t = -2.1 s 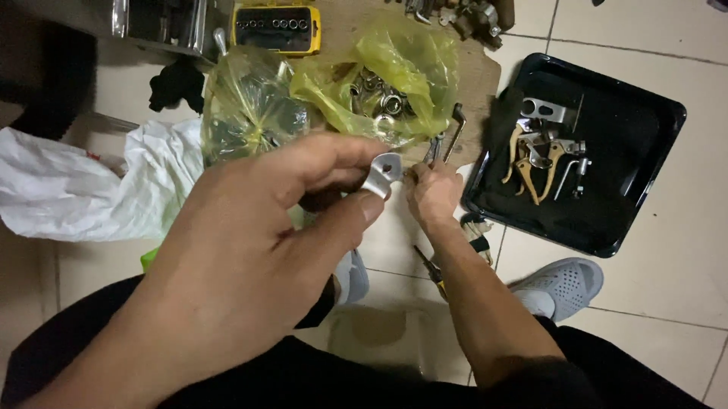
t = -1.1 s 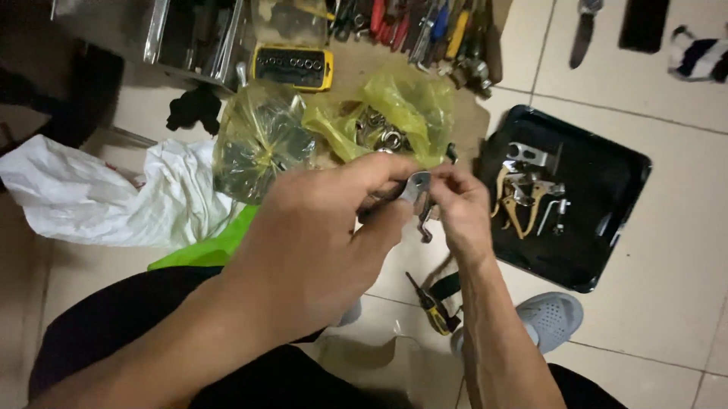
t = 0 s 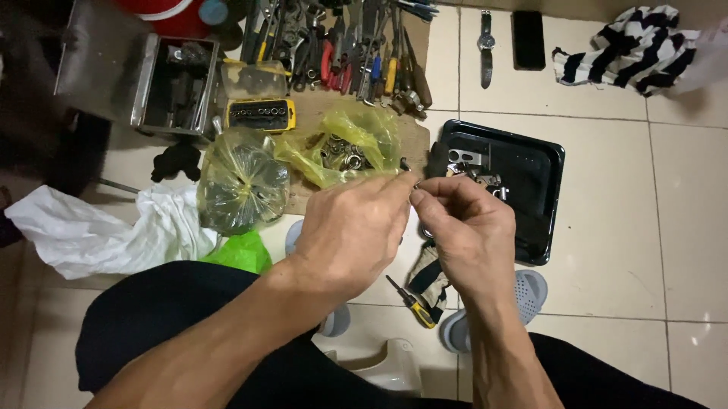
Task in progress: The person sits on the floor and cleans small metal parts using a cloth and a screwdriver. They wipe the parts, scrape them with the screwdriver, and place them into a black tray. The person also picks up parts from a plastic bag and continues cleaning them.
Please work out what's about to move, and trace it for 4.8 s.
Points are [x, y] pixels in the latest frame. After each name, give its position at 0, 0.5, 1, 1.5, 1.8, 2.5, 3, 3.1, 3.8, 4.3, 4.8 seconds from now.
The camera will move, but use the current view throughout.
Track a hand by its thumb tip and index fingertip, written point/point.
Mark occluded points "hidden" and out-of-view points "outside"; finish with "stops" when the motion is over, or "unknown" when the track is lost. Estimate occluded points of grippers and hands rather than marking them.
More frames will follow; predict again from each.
silver metal clamp: hidden [407, 197] [418, 186] [421, 193] [419, 199] [427, 198] [434, 199] [433, 199] [416, 202] [420, 174] [404, 153]
yellow and black screwdriver: [413, 303] [413, 303] [413, 303] [413, 303] [413, 303] [413, 303] [413, 303] [413, 303] [406, 290] [395, 269] [463, 227]
small screw: [415, 186] [414, 185] [426, 182] [428, 188] [427, 186] hidden hidden hidden [428, 186] [424, 167] [407, 146]
left hand: [399, 204]/[412, 169] [406, 211]/[410, 175] [411, 196]/[421, 172] [412, 204]/[420, 176] [409, 196]/[428, 180] [414, 201]/[434, 182] [429, 215]/[437, 185] [424, 215]/[434, 189] [411, 195]/[433, 201] [408, 171]/[423, 169] [398, 157]/[412, 148]
right hand: [418, 200]/[416, 195] [416, 194]/[420, 180] [429, 188]/[426, 183] [434, 192]/[425, 186] [430, 191]/[428, 184] [439, 192]/[434, 188] [452, 188]/[435, 196] [452, 188]/[434, 198] [409, 307]/[420, 297] [395, 276]/[393, 275] [463, 253]/[457, 217]

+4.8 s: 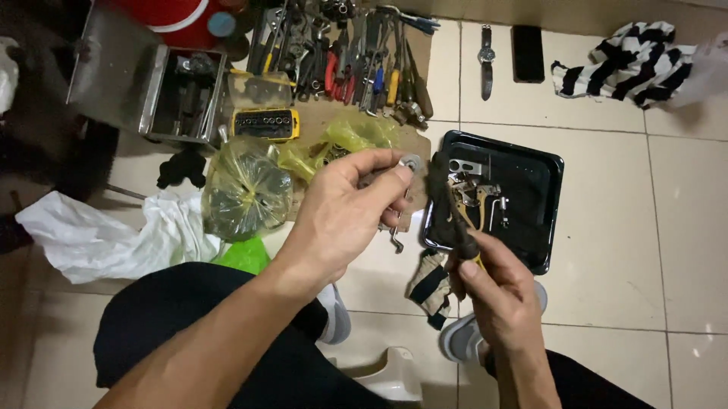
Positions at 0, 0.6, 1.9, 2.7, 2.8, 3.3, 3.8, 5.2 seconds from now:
silver metal clamp: [407, 172] [416, 184] [416, 182] [415, 183] [416, 183] [420, 190] stops
yellow and black screwdriver: [464, 241] [457, 256] [449, 247] [456, 250] [456, 248] [454, 256] [468, 248] [469, 248]
small screw: [409, 166] [426, 178] [421, 180] [419, 184] [420, 182] [422, 189] [430, 184] [428, 183]
left hand: [401, 176]/[414, 167] [416, 193]/[429, 171] [411, 193]/[418, 169] [409, 194]/[416, 173] [412, 195]/[419, 171] [411, 201]/[423, 174] stops
right hand: [465, 267]/[458, 232] [471, 269]/[436, 248] [451, 273]/[445, 245] [448, 277]/[457, 244] [449, 274]/[467, 238] [477, 260]/[460, 253] [457, 266]/[480, 250] [462, 273]/[488, 249]

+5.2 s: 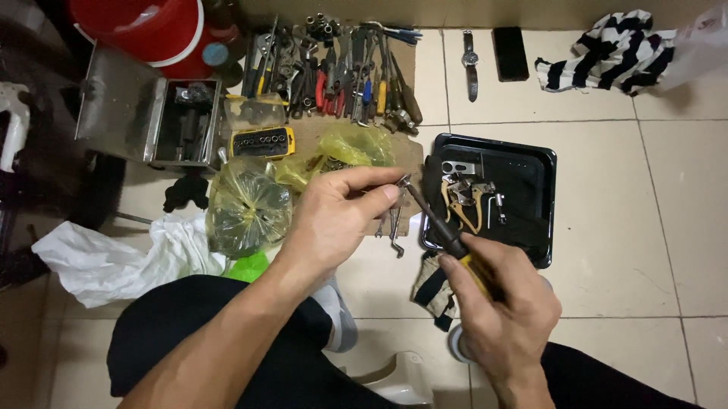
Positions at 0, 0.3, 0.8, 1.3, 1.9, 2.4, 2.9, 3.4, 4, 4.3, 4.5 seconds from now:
yellow and black screwdriver: [450, 241] [453, 244] [453, 251] [455, 253] [449, 247] [450, 249] [447, 250] [447, 253] [443, 254] [457, 258] [460, 251]
left hand: [391, 196]/[406, 177] [393, 197]/[407, 175] [392, 200]/[407, 181] [393, 201]/[409, 184] [392, 199]/[406, 180] [390, 200]/[406, 183] [391, 200]/[407, 182] [393, 202]/[408, 184] [393, 202]/[408, 186] [384, 191]/[399, 160] [390, 197]/[403, 162]
right hand: [446, 265]/[468, 240] [466, 262]/[464, 241] [475, 253]/[450, 246] [475, 254]/[454, 246] [447, 273]/[455, 253] [439, 272]/[452, 257] [444, 271]/[450, 259] [444, 273]/[447, 265] [457, 261]/[441, 268] [455, 274]/[451, 258] [432, 268]/[436, 254]

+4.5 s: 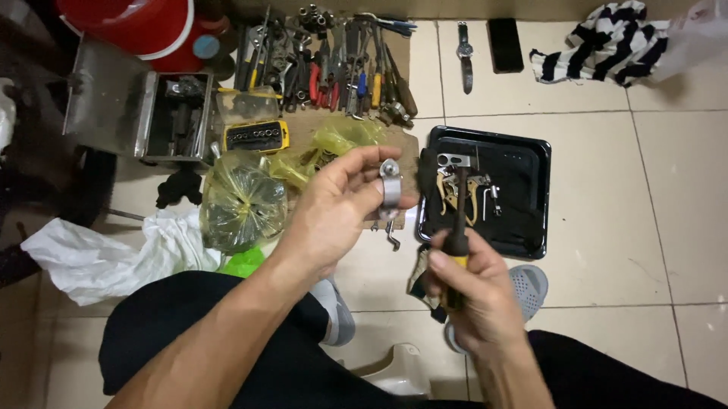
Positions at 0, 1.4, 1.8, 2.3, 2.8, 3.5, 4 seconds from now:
silver metal clamp: [390, 187] [361, 178] [348, 168] [350, 171] [352, 172] [387, 169] [426, 192]
yellow and black screwdriver: [457, 243] [414, 246] [399, 281] [404, 304] stops
left hand: [386, 188]/[399, 152] [354, 177]/[371, 164] [337, 170]/[355, 153] [340, 173]/[358, 159] [340, 175]/[355, 164] [378, 175]/[393, 160] [418, 204]/[426, 177]
right hand: [431, 259]/[435, 245] [409, 248]/[410, 252] [408, 286]/[408, 278] [381, 239]/[383, 233] [381, 230]/[377, 222] [407, 191]/[407, 187] [444, 210]/[451, 194]

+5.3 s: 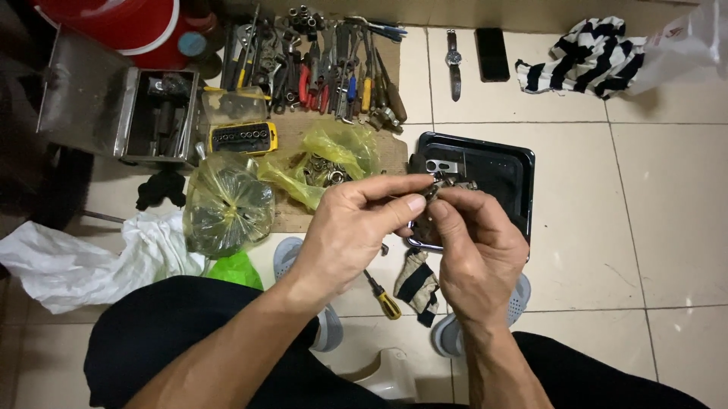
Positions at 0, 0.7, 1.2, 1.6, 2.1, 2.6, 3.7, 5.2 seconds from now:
silver metal clamp: [431, 193] [437, 194] [438, 195] [436, 196] [436, 196] [427, 196] [383, 197] [400, 180]
yellow and black screwdriver: [382, 297] [382, 297] [382, 297] [382, 297] [382, 297] [382, 297] [378, 288] [447, 251]
small screw: [436, 192] [441, 193] hidden hidden hidden [431, 194] [390, 186] [404, 176]
left hand: [415, 208]/[430, 182] [427, 210]/[435, 183] [429, 216]/[440, 187] [425, 217]/[437, 188] [425, 219]/[437, 188] [416, 207]/[428, 183] [384, 198]/[398, 191] [396, 196]/[406, 172]
right hand: [436, 210]/[437, 195] [444, 207]/[442, 193] [445, 206]/[438, 197] [445, 206]/[437, 198] [444, 206]/[438, 203] [437, 209]/[432, 194] [384, 309]/[391, 295] [451, 275]/[447, 241]

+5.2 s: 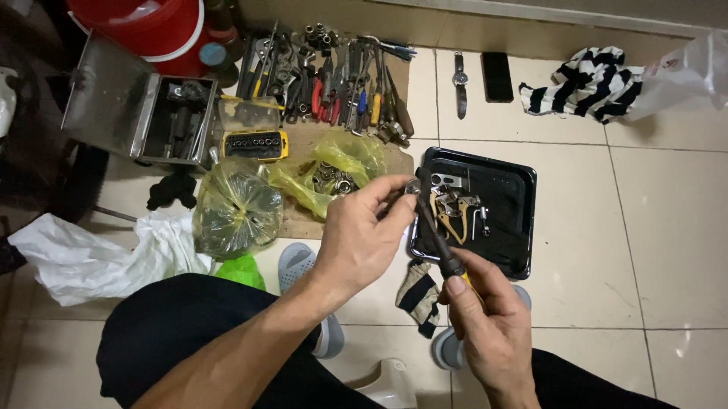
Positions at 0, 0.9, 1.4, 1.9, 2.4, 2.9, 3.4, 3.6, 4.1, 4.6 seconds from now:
silver metal clamp: [409, 191] [418, 199] [420, 203] [417, 207] stops
small screw: [414, 187] [420, 198] [422, 203] [420, 207] stops
left hand: [406, 205]/[416, 183] [410, 210]/[417, 182] [408, 212]/[418, 186] [408, 216]/[419, 190] stops
right hand: [455, 285]/[451, 252] [453, 285]/[451, 256] [468, 279]/[453, 262] [457, 286]/[456, 284] [465, 279]/[450, 288] [461, 276]/[436, 284] [458, 275]/[439, 275] [446, 284]/[448, 278] [456, 280]/[440, 287] [455, 281]/[436, 282]

